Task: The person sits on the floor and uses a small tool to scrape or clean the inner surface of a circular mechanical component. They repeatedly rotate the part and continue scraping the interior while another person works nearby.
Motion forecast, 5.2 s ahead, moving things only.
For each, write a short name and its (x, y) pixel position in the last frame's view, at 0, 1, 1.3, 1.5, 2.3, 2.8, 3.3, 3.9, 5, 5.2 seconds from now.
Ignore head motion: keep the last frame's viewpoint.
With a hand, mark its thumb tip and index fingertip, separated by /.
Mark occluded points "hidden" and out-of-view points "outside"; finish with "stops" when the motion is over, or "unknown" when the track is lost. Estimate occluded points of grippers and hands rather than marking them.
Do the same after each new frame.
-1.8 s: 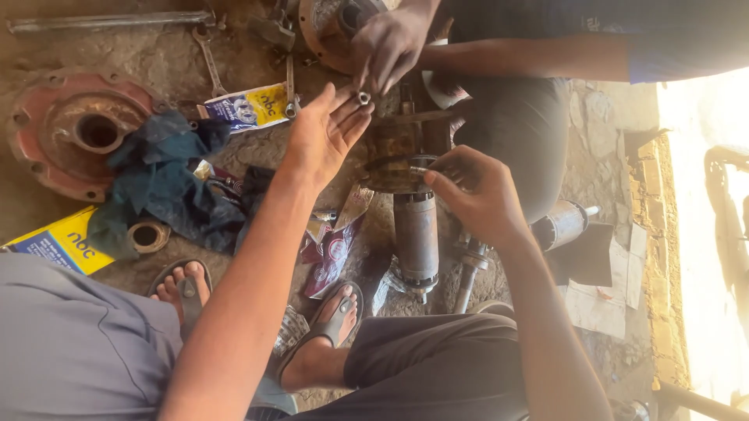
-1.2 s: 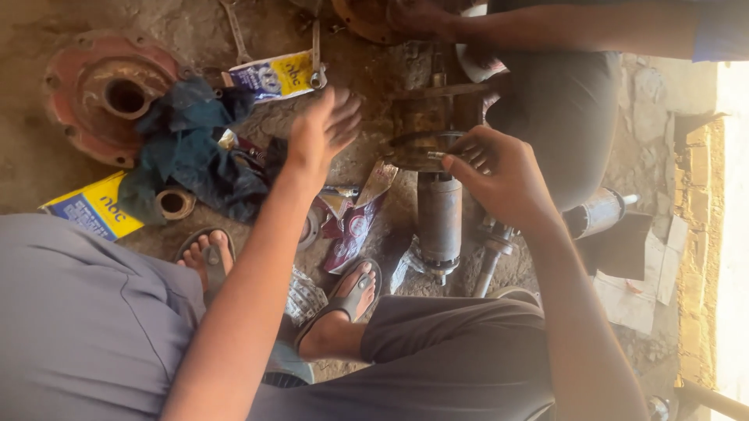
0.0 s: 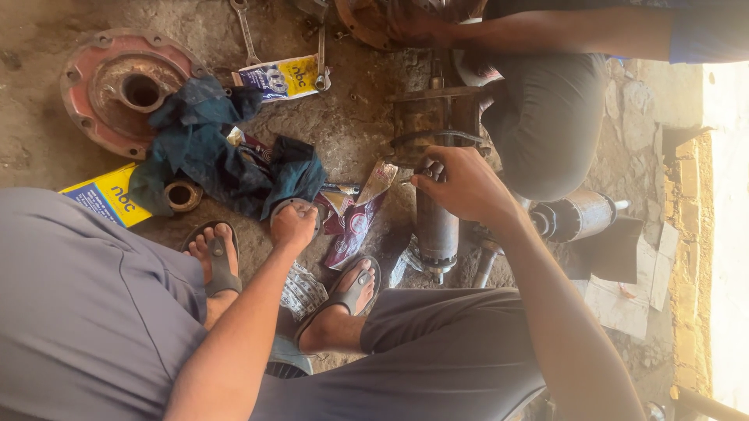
small steel bolts bunch: (419, 177) outside outside outside outside outside (530, 408) (498, 354) (522, 279) (518, 297)
single steel bolt: hidden hidden hidden hidden hidden (521, 362) (436, 375) (407, 391) (393, 330) (396, 320)
left hand: (329, 196)/(318, 197) outside outside outside outside (595, 420)/(600, 420) outside (472, 420)/(467, 418) (459, 346)/(450, 347) (465, 339)/(456, 340)
right hand: (422, 179)/(431, 169) outside outside outside outside outside (526, 413)/(527, 404) (494, 355)/(498, 346) (530, 277)/(522, 273) (527, 286)/(518, 290)

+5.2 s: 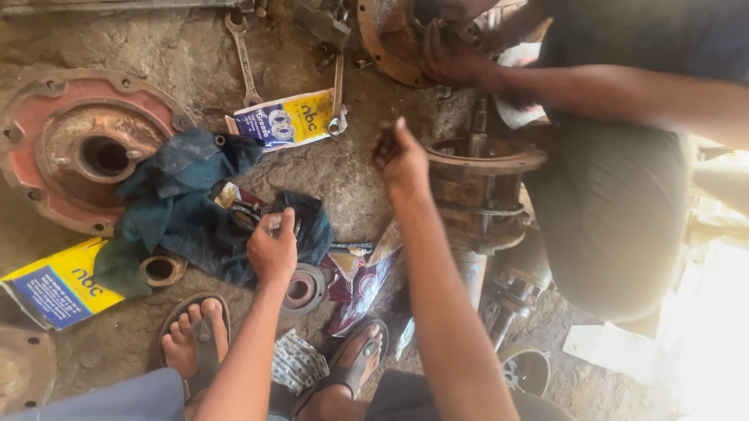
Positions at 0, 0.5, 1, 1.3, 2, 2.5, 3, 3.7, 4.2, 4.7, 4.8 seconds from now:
open-ended steel wrench: (245, 61) (245, 61) (245, 61) (245, 61) (245, 61) (245, 61) (245, 61) (427, 55) (468, 48) outside outside
small steel bolts bunch: (385, 145) (378, 166) (499, 136) (526, 203) (539, 220) (577, 287) (606, 243) (607, 190) (591, 166) hidden hidden
single steel bolt: (275, 226) (321, 238) (362, 249) (370, 260) (468, 121) stops
left hand: (289, 210)/(284, 217) (362, 141)/(355, 140) (372, 246)/(366, 244) (382, 263)/(375, 260) (414, 237)/(399, 230) (417, 164)/(403, 147) (420, 106)/(407, 91) (404, 72)/(401, 58) (441, 70)/(428, 65) (610, 92)/(610, 82) (616, 78)/(614, 68)
right hand: (400, 123)/(386, 132) (383, 152)/(374, 168) (483, 145)/(503, 135) (516, 206)/(523, 200) (528, 226)/(533, 209) (559, 290)/(555, 273) (591, 245)/(591, 225) (589, 195)/(590, 188) (581, 169)/(581, 160) (644, 64)/(626, 71) (655, 39)/(633, 52)

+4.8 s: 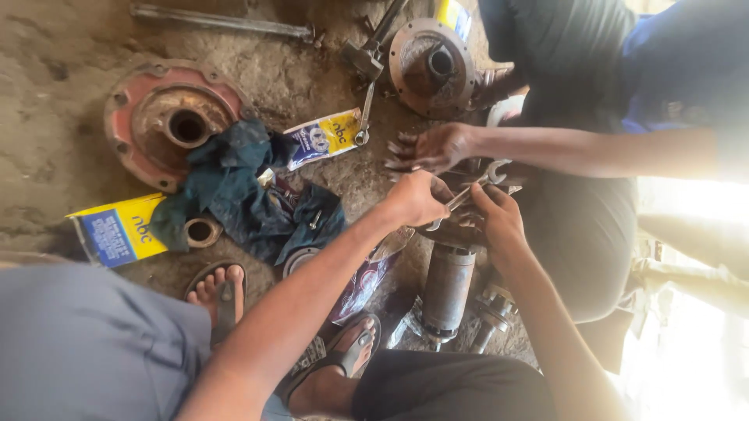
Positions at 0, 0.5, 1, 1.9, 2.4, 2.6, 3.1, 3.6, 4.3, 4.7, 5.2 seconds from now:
small round metal bearing cover: (302, 264) (302, 264) (302, 264) (335, 324) (381, 280) (404, 296) (426, 334) (403, 352) (417, 383) (429, 390) (432, 390)
open-ended steel wrench: (466, 193) (454, 112) hidden hidden hidden hidden hidden hidden hidden hidden hidden
dark teal rag: (240, 191) (240, 191) (240, 191) (256, 226) (236, 221) stops
small steel bolts bunch: hidden hidden (396, 243) (423, 247) (438, 250) (469, 281) (464, 347) (436, 362) (443, 392) (443, 405) (446, 409)
left hand: (445, 213)/(449, 201) (459, 120)/(441, 113) (304, 215)/(291, 214) (336, 327)/(321, 323) (393, 282)/(376, 280) (411, 282)/(403, 285) (408, 310)/(422, 305) (361, 309)/(411, 316) (383, 352)/(431, 346) (402, 361)/(446, 355) (400, 359)/(448, 356)
right hand: (472, 184)/(460, 190) (470, 185)/(470, 186) (383, 251)/(392, 239) (347, 272)/(350, 272) (436, 258)/(444, 246) (469, 291)/(473, 279) (467, 357)/(465, 334) (446, 362)/(450, 346) (436, 400)/(436, 377) (438, 417)/(438, 397) (437, 419)/(438, 395)

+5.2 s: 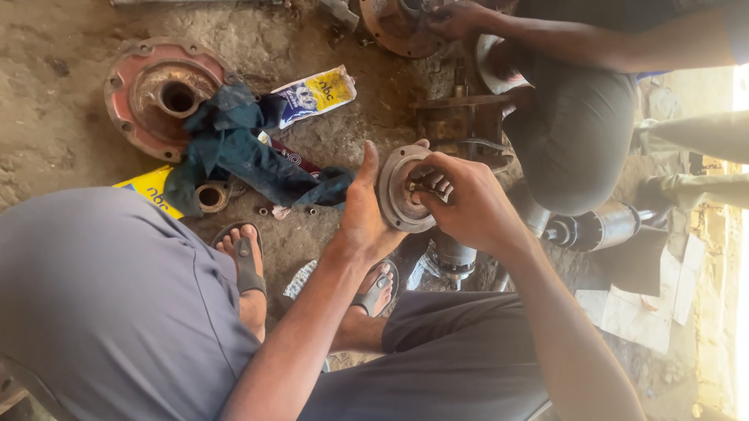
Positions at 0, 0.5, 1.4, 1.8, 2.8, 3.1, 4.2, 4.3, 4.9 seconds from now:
small round metal bearing cover: (412, 188) (374, 205) (361, 225) (371, 233) (355, 254) (350, 258) (349, 266) stops
small steel bolts bunch: (424, 185) (382, 202) (374, 222) (379, 230) (359, 251) (352, 256) (351, 264) stops
left hand: (362, 144)/(423, 144) (321, 162)/(385, 160) (298, 184)/(371, 176) (313, 193)/(383, 185) (296, 214)/(364, 206) (290, 219)/(358, 210) (289, 225)/(358, 218) stops
right hand: (415, 199)/(411, 169) (373, 214)/(370, 188) (365, 233)/(364, 211) (368, 238)/(366, 214) (348, 261)/(345, 239) (342, 265)/(339, 243) (341, 275)/(338, 249) stops

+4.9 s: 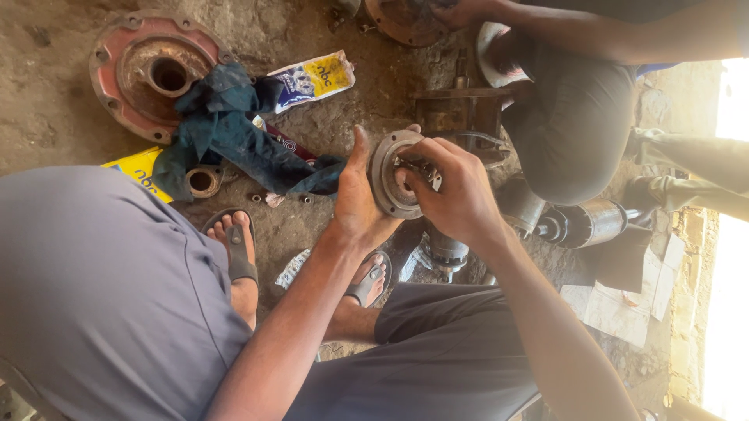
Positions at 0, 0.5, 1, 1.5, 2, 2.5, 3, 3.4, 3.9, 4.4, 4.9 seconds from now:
small round metal bearing cover: (404, 174) (426, 189) (439, 213) (441, 222) (438, 223) (436, 219) (434, 217) (432, 216) (429, 215) (426, 212) (423, 207)
small steel bolts bunch: (413, 166) (440, 183) (452, 210) (455, 221) (451, 222) (449, 217) (447, 214) (444, 213) (441, 212) (439, 209) (436, 203)
left hand: (352, 131)/(413, 128) (377, 149)/(435, 146) (391, 174)/(449, 171) (394, 184)/(452, 180) (391, 184)/(450, 182) (386, 181)/(448, 177) (385, 180)/(446, 177) (384, 179)/(444, 174) (381, 176)/(442, 173) (378, 172)/(440, 170) (375, 167)/(437, 166)
right hand: (402, 175)/(401, 149) (425, 196)/(426, 171) (440, 220)/(441, 195) (442, 229)/(443, 206) (441, 231)/(441, 208) (437, 226)/(439, 203) (434, 224)/(436, 200) (433, 223)/(433, 200) (430, 222)/(431, 198) (427, 217)/(428, 194) (426, 212)/(427, 188)

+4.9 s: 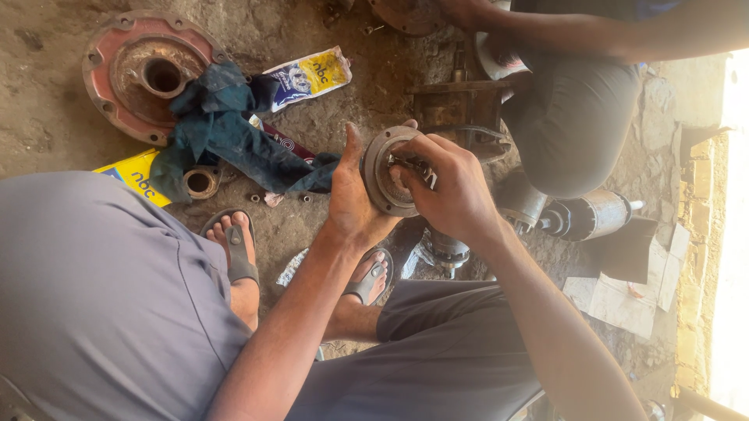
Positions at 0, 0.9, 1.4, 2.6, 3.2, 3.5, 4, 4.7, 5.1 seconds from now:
small round metal bearing cover: (397, 171) (394, 170) (393, 170) (393, 173) (399, 173) (402, 174) (408, 178) (416, 181) (418, 185)
small steel bolts bunch: (407, 164) (405, 163) (404, 162) (403, 165) (410, 165) (414, 168) (420, 171) (428, 175) (431, 178)
left hand: (344, 129)/(410, 126) (342, 128)/(408, 124) (340, 128)/(407, 123) (340, 131)/(406, 127) (347, 130)/(412, 128) (352, 133)/(416, 130) (358, 137)/(423, 137) (369, 143)/(432, 140) (371, 145)/(433, 143)
right hand: (397, 173)/(397, 147) (395, 172)/(394, 147) (390, 172)/(393, 147) (392, 174)/(392, 148) (399, 175)/(399, 152) (401, 178)/(402, 154) (407, 180)/(408, 158) (417, 184)/(416, 160) (418, 187)/(419, 164)

